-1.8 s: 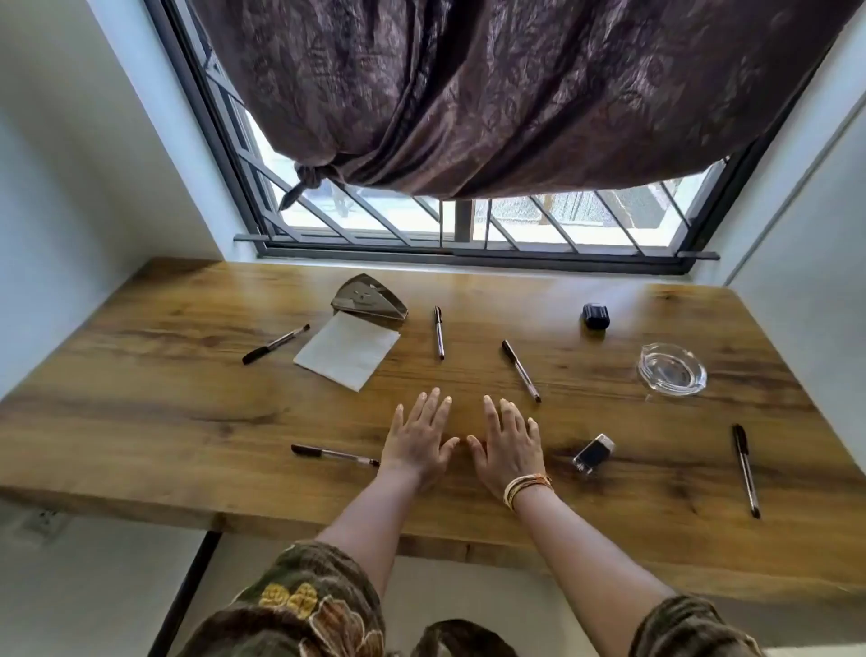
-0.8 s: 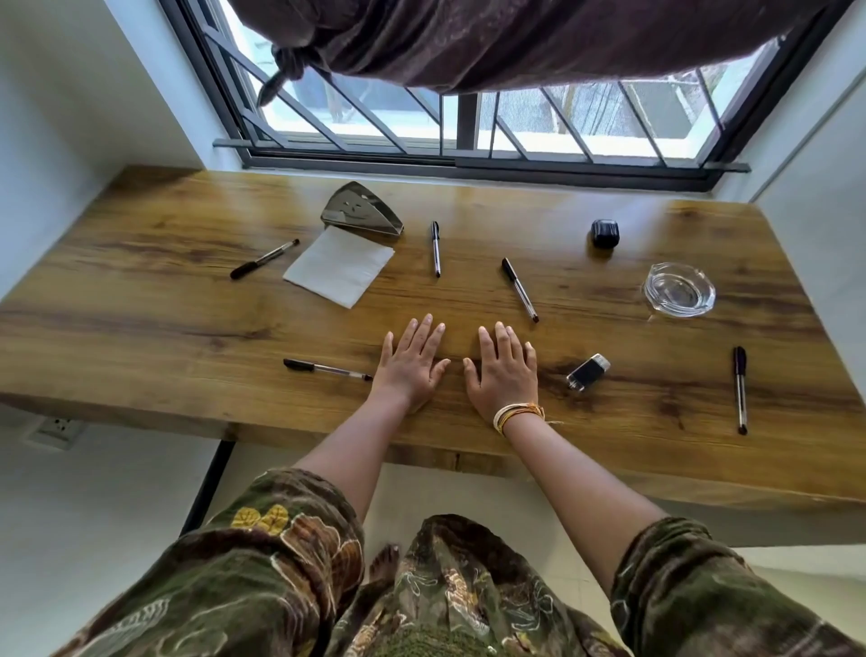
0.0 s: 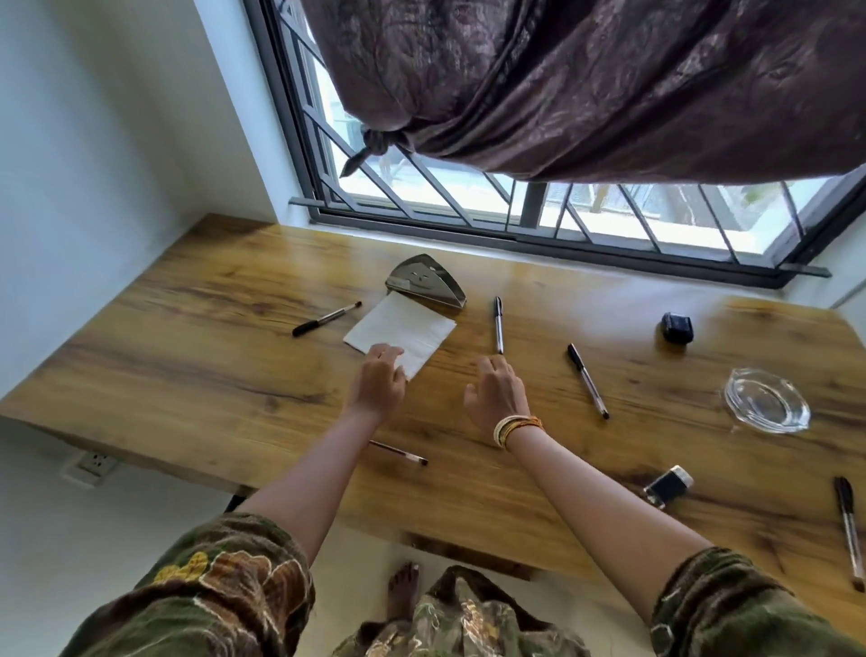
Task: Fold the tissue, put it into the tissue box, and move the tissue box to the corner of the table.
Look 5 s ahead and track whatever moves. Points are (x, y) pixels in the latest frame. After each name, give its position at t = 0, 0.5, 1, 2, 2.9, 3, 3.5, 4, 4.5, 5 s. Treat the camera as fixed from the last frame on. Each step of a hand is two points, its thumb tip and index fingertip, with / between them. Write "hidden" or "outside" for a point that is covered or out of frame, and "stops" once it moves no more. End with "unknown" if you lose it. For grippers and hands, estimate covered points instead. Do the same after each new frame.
white paper tissue: (401, 332) (401, 332) (397, 339) (375, 342) (389, 340) (395, 333) (403, 312) (418, 277) (427, 248) (425, 270)
left hand: (396, 369)/(398, 352) (361, 339)/(351, 326) (361, 341)/(354, 325) (337, 335)/(348, 310) (347, 338)/(351, 311) (350, 337)/(349, 301) (386, 310)/(382, 287) (394, 272)/(388, 273) (399, 252)/(399, 239) (400, 273)/(401, 268)
right hand: (474, 385)/(475, 362) (422, 326)/(446, 308) (420, 331)/(439, 320) (400, 369)/(387, 355) (400, 342)/(409, 342) (404, 334)/(414, 334) (418, 317)/(411, 333) (429, 284)/(438, 281) (448, 256)/(454, 256) (453, 283)/(454, 278)

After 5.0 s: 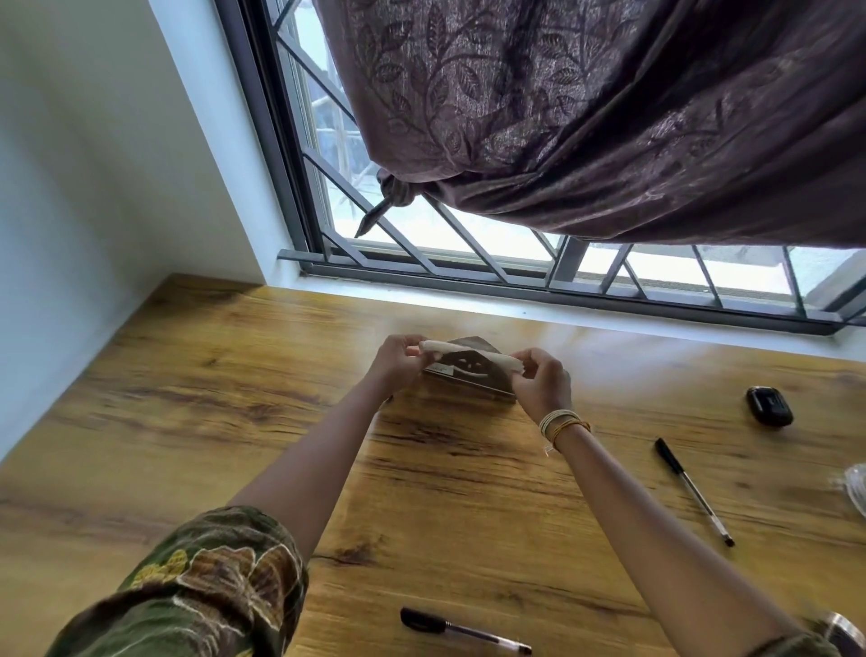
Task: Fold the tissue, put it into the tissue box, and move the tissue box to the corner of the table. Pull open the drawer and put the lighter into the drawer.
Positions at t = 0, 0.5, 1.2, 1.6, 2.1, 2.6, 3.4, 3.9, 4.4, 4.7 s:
white paper tissue: (472, 352) (473, 351) (471, 359) (424, 374) (285, 392) (130, 342) (117, 317) (124, 322) stops
metal smiley-face tissue holder: (470, 368) (470, 367) (471, 376) (429, 392) (283, 408) (131, 352) (129, 320) (133, 326) stops
left hand: (442, 357)/(442, 351) (444, 368)/(438, 349) (442, 379)/(436, 371) (401, 398)/(386, 411) (244, 423)/(243, 430) (99, 367)/(97, 378) (117, 343)/(108, 353) (134, 362)/(92, 358) (225, 455)/(187, 428) (313, 530)/(286, 496)
right hand: (511, 370)/(510, 361) (502, 389)/(521, 362) (500, 394)/(505, 386) (467, 403)/(470, 389) (324, 401)/(325, 386) (182, 369)/(195, 344) (191, 383)/(193, 357) (195, 404)/(213, 377) (267, 465)/(279, 421) (344, 533)/(347, 476)

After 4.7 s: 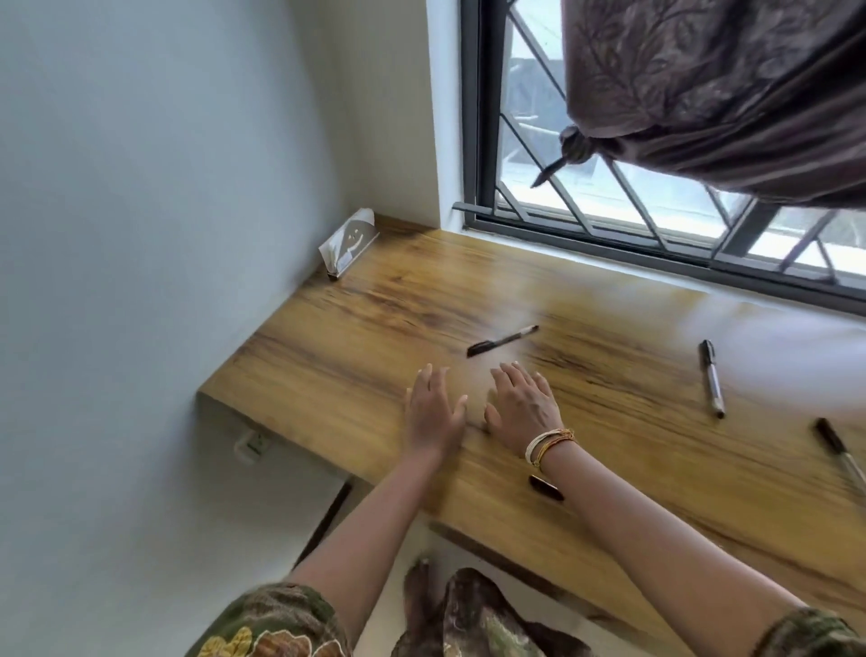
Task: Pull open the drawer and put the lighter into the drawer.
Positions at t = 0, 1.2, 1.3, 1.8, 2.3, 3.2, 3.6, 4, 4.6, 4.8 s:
left hand: (467, 401)/(448, 374) outside/(618, 576) outside/(618, 576) outside/(615, 575) (591, 656)/(628, 582) outside outside outside outside outside
right hand: (491, 408)/(497, 370) outside outside outside outside outside outside outside outside outside

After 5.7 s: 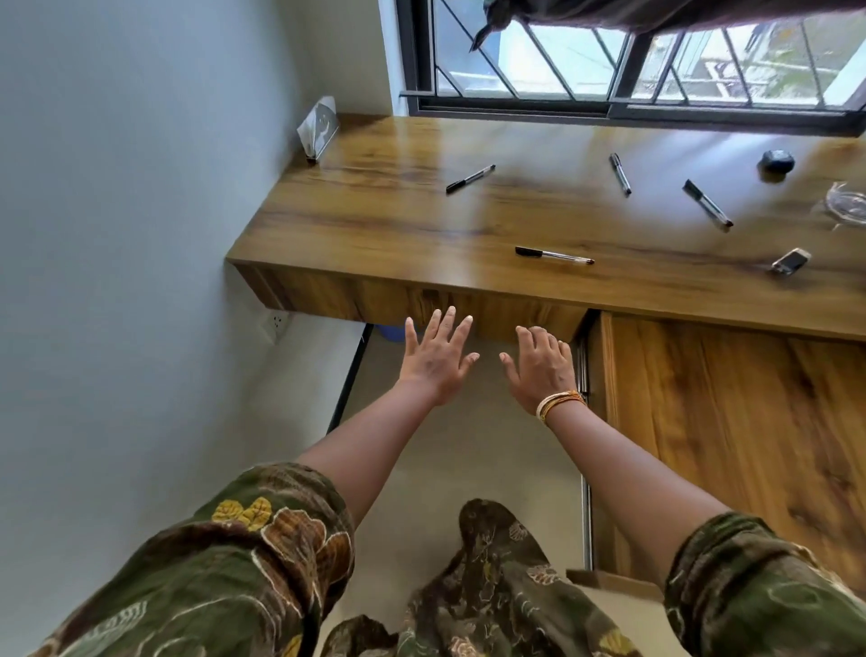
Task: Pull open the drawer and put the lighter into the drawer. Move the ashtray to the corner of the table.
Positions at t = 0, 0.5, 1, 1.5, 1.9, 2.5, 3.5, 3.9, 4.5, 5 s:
black and silver lighter: (790, 261) (790, 261) (790, 261) (795, 251) (749, 278) (651, 375) (632, 369) stops
clear glass ashtray: (848, 203) (848, 203) (848, 203) (848, 203) (848, 203) (848, 203) (848, 203) (848, 203) (865, 210) (832, 205)
left hand: (473, 350)/(465, 314) (554, 242)/(546, 223) (650, 265)/(644, 222) (650, 276)/(648, 222) (654, 272)/(645, 226) (637, 289)/(630, 246) (640, 285)/(638, 238) (659, 258)/(657, 217) (690, 251)/(672, 205) (687, 253)/(671, 203)
right hand: (505, 357)/(521, 334) (596, 266)/(599, 260) (720, 254)/(744, 250) (778, 256)/(802, 261) (736, 290)/(756, 287) (651, 368)/(654, 381) (692, 249)/(687, 254) (727, 227)/(729, 223) (861, 210)/(842, 245) (841, 224)/(798, 227)

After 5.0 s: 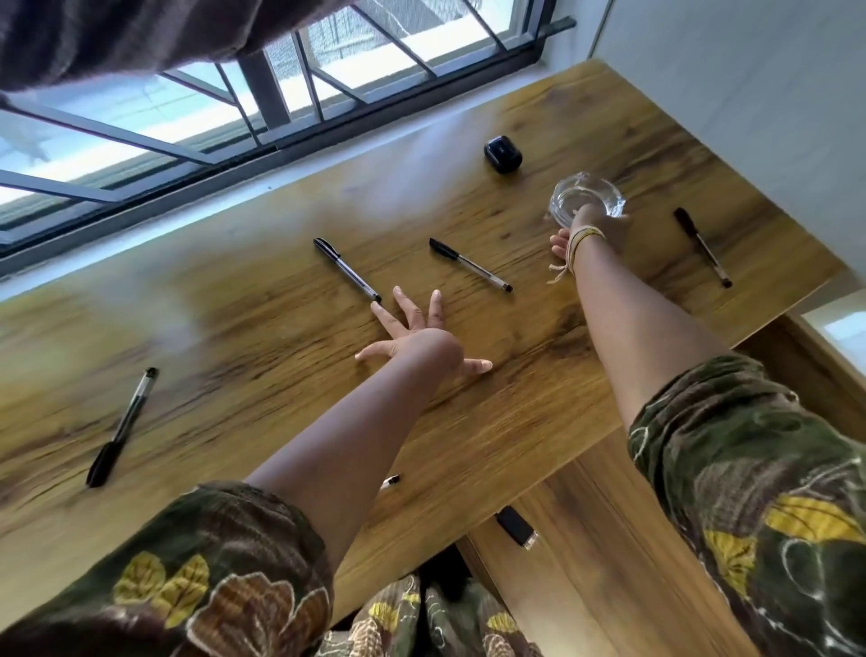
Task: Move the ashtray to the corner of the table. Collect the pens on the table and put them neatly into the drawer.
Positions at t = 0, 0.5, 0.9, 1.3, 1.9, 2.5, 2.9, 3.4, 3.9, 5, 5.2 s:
clear glass ashtray: (586, 203) (485, 259) (195, 433) outside outside outside stops
black-capped clear pen: (123, 427) (123, 427) (123, 427) (123, 427) (123, 427) (123, 427) (123, 427) (123, 427) (136, 451) (212, 523) (216, 518)
black-capped clear pen: (390, 482) (390, 482) (390, 482) (390, 482) hidden hidden hidden hidden hidden (351, 484) (327, 494)
left hand: (492, 368)/(432, 289) (417, 341)/(417, 313) (135, 454)/(162, 449) outside outside outside outside outside (59, 629)/outside (222, 529)/(221, 515) (225, 523)/(223, 514)
right hand: (600, 216)/(566, 234) (486, 274)/(502, 246) (203, 438)/(211, 389) outside outside outside outside (65, 505)/(59, 479) (121, 461)/(125, 452) (313, 546)/(310, 517) (273, 533)/(280, 519)

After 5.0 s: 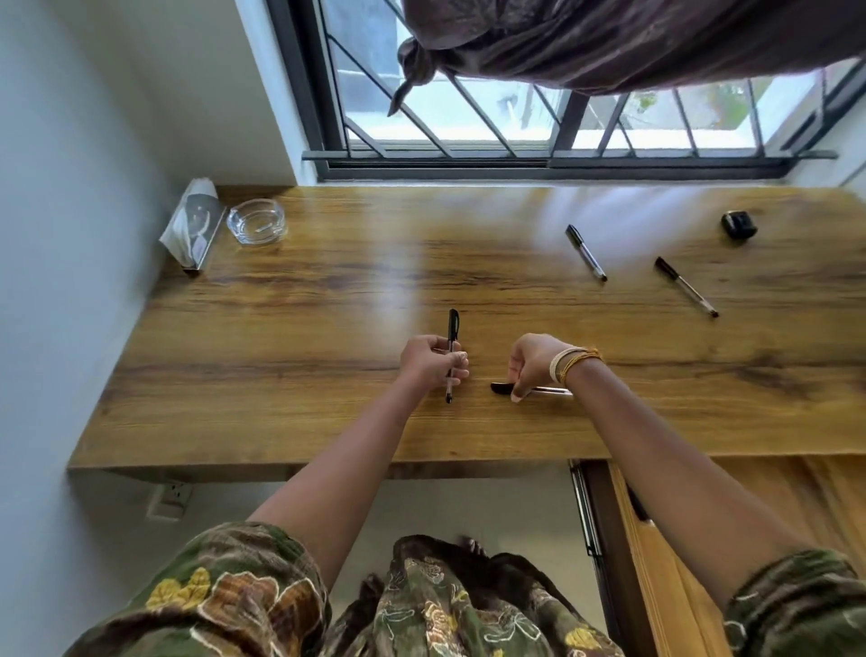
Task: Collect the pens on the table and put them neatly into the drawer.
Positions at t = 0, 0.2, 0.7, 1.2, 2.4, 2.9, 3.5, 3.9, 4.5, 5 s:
black-capped clear pen: (451, 355) (455, 353) (466, 327) (491, 306) (528, 259) (543, 254) (557, 255) (565, 262) (557, 269) (567, 279)
black-capped clear pen: (533, 390) (520, 385) (485, 323) (510, 299) (544, 245) (558, 240) (574, 241) (582, 250) (573, 259) (583, 270)
black-capped clear pen: (586, 253) (586, 253) (586, 253) (586, 253) (538, 265) (551, 264) (564, 266) (571, 274) (562, 279) (569, 289)
black-capped clear pen: (687, 287) (687, 287) (687, 287) (687, 287) (687, 287) (687, 287) (673, 275) (603, 269) (575, 268) (586, 278)
left hand: (463, 358)/(458, 353) (467, 355)/(462, 352) (482, 326)/(480, 329) (505, 306)/(501, 308) (539, 258)/(538, 259) (560, 250)/(556, 253) (574, 254)/(571, 254) (581, 261)/(577, 261) (574, 274)/(573, 269) (588, 285)/(581, 285)
right hand: (513, 401)/(514, 384) (495, 375)/(501, 371) (486, 304)/(491, 301) (539, 268)/(543, 269) (541, 257)/(545, 257) (599, 252)/(604, 250) (679, 293)/(679, 284) (601, 264)/(603, 262) (574, 264)/(578, 261) (588, 275)/(593, 271)

